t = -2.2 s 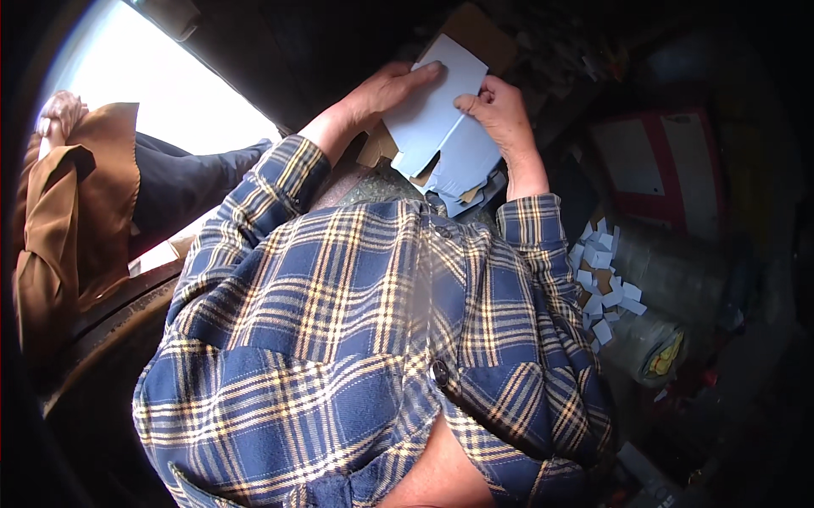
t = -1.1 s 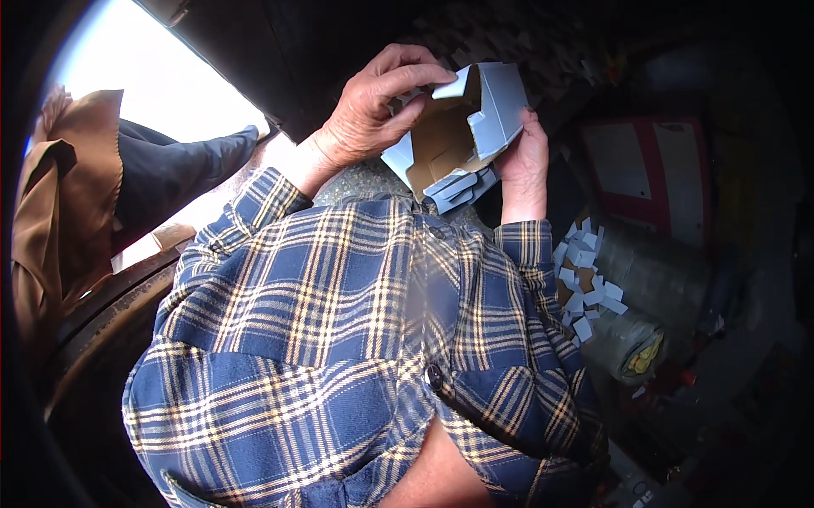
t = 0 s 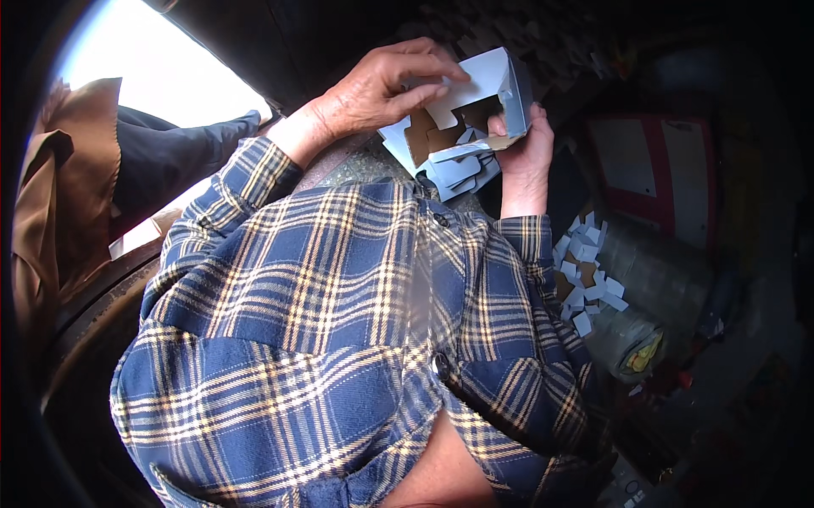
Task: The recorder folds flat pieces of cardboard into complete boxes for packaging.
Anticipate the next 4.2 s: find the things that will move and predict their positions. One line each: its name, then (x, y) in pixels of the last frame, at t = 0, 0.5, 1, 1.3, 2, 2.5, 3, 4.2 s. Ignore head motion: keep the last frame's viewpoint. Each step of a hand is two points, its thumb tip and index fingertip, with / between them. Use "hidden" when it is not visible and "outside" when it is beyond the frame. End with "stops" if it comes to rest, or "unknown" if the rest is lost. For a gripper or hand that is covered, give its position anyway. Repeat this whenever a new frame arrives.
white and brown cardboard box: (473, 104) (490, 110) (479, 111) (492, 112) (480, 101) (475, 103) (474, 102) (483, 119)
left hand: (440, 101)/(464, 87) (429, 138)/(445, 115) (463, 137)/(483, 90) (471, 156)/(512, 127) (466, 152)/(488, 117) (464, 128)/(472, 93) (474, 147)/(475, 98) (449, 156)/(453, 119)
right hand: (533, 102)/(524, 93) (548, 108)/(534, 95) (534, 110)/(512, 94) (531, 115)/(507, 96) (529, 111)/(519, 95) (527, 116)/(518, 96) (530, 118)/(525, 101) (525, 128)/(517, 107)

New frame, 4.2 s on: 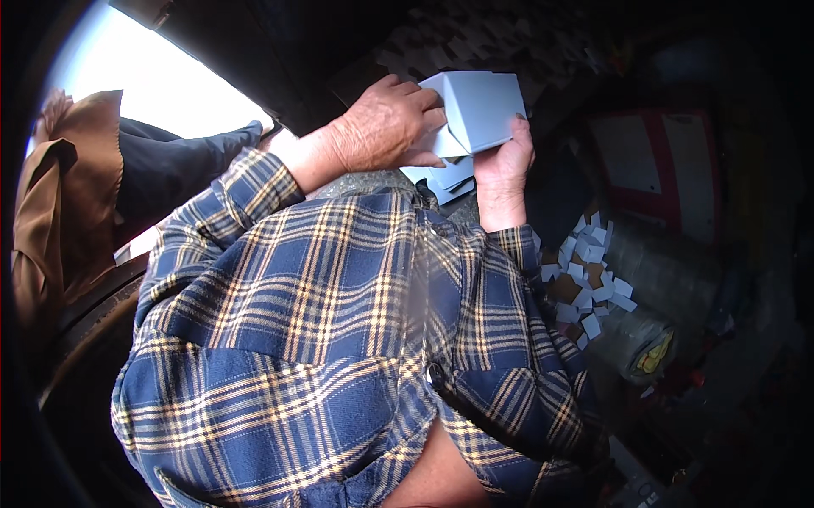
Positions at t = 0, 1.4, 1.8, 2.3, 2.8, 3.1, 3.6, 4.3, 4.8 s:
white and brown cardboard box: (468, 112) (451, 134) (487, 93) (462, 133) (447, 144) (462, 136) (438, 141) (449, 152) (455, 149)
left hand: (435, 151)/(437, 114) (411, 165)/(399, 150) (464, 133)/(445, 116) (444, 156)/(430, 133) (424, 163)/(421, 146) (430, 152)/(437, 132) (427, 115)/(434, 82) (438, 138)/(450, 105) (454, 175)/(465, 112)
right hand: (511, 118)/(503, 99) (497, 128)/(492, 119) (523, 108)/(513, 100) (496, 89)/(481, 96) (477, 94)/(465, 103) (497, 98)/(479, 104) (480, 122)/(465, 131) (493, 153)/(478, 145) (468, 165)/(466, 148)

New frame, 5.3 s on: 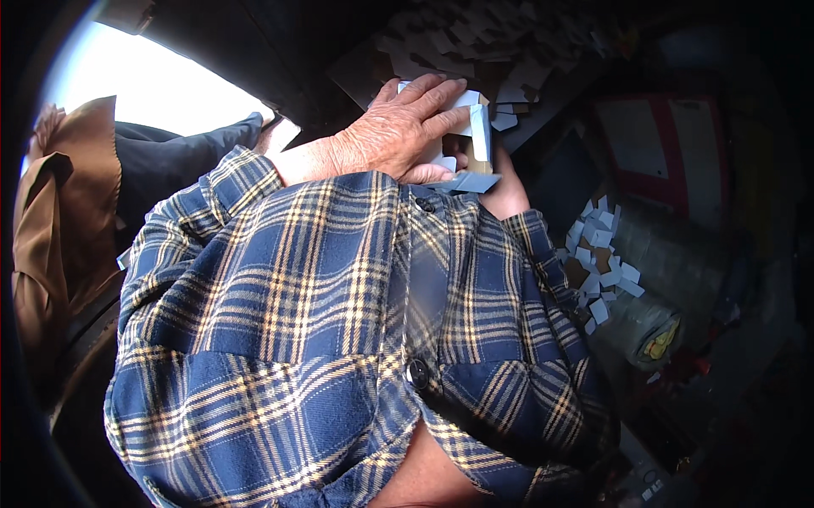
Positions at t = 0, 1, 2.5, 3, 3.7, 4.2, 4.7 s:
white and brown cardboard box: (458, 137) (460, 150) (416, 150) (414, 143) (428, 132) (428, 141) (439, 142)
left hand: (456, 175)/(468, 111) (446, 187)/(437, 176) (436, 156)/(439, 138) (404, 70)/(439, 79) (427, 60)/(451, 92) (434, 72)/(451, 111) (432, 81)/(453, 113)
right hand: (452, 162)/(466, 123) (490, 128)/(503, 105) (472, 123)/(470, 107) (474, 129)/(462, 128) (478, 114)/(472, 114) (481, 129)/(479, 129) (469, 147)/(471, 148)

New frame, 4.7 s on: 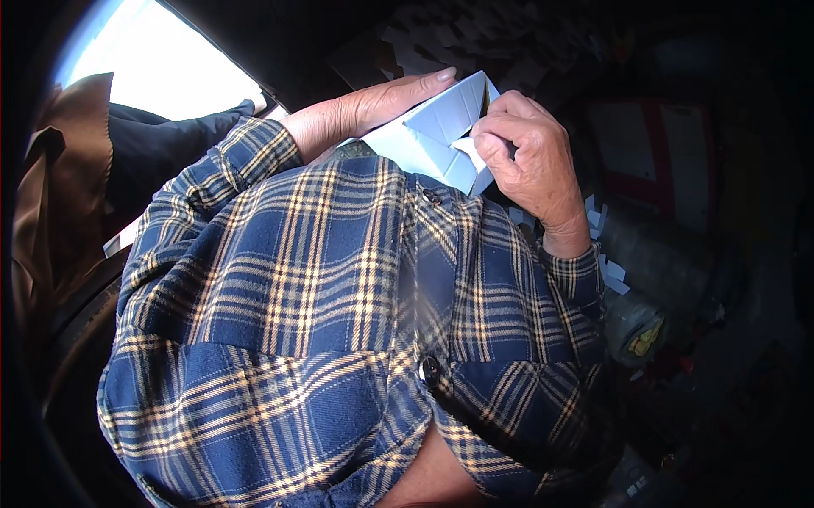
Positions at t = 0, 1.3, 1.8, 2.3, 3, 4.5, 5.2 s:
white and brown cardboard box: (435, 135) (418, 132) (415, 127) (446, 126) (558, 57) (424, 43) (467, 80)
left hand: (433, 74)/(447, 108) (406, 65)/(436, 84) (427, 73)/(448, 71) (425, 76)/(444, 50) (389, 147)/(394, 140) (386, 40)/(387, 30) (414, 70)/(411, 63)
right hand: (467, 141)/(468, 142) (465, 124)/(467, 88) (474, 131)/(490, 77) (470, 144)/(451, 128) (538, 78)/(536, 67) (458, 83)/(475, 57) (527, 112)/(531, 92)

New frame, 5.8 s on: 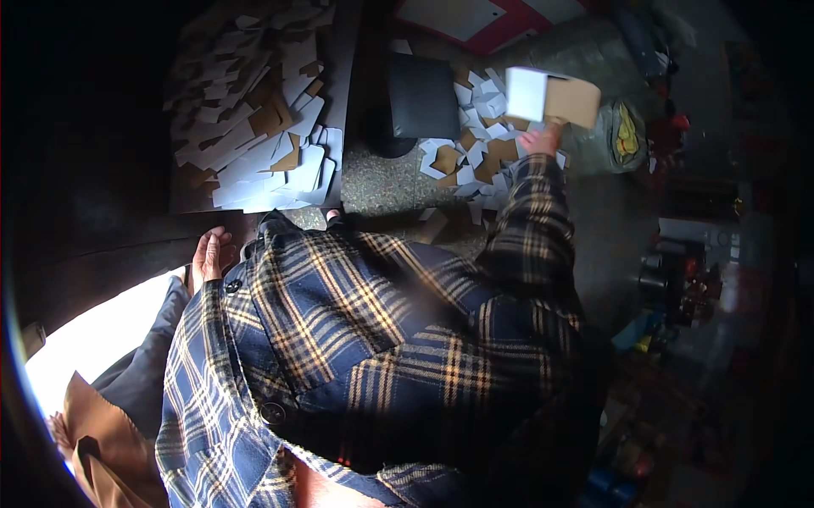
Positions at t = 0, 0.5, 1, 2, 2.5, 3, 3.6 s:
flat white and brown cardboard box blank: hidden hidden hidden outside outside (258, 13) (205, 160)
left hand: (212, 236)/(222, 229) (254, 224)/(258, 221) (224, 204)/(227, 203) unknown
right hand: (547, 117)/(531, 121) (335, 195)/(331, 203) (334, 215)/(342, 212) outside outside (332, 19)/(329, 14) (264, 80)/(257, 80)

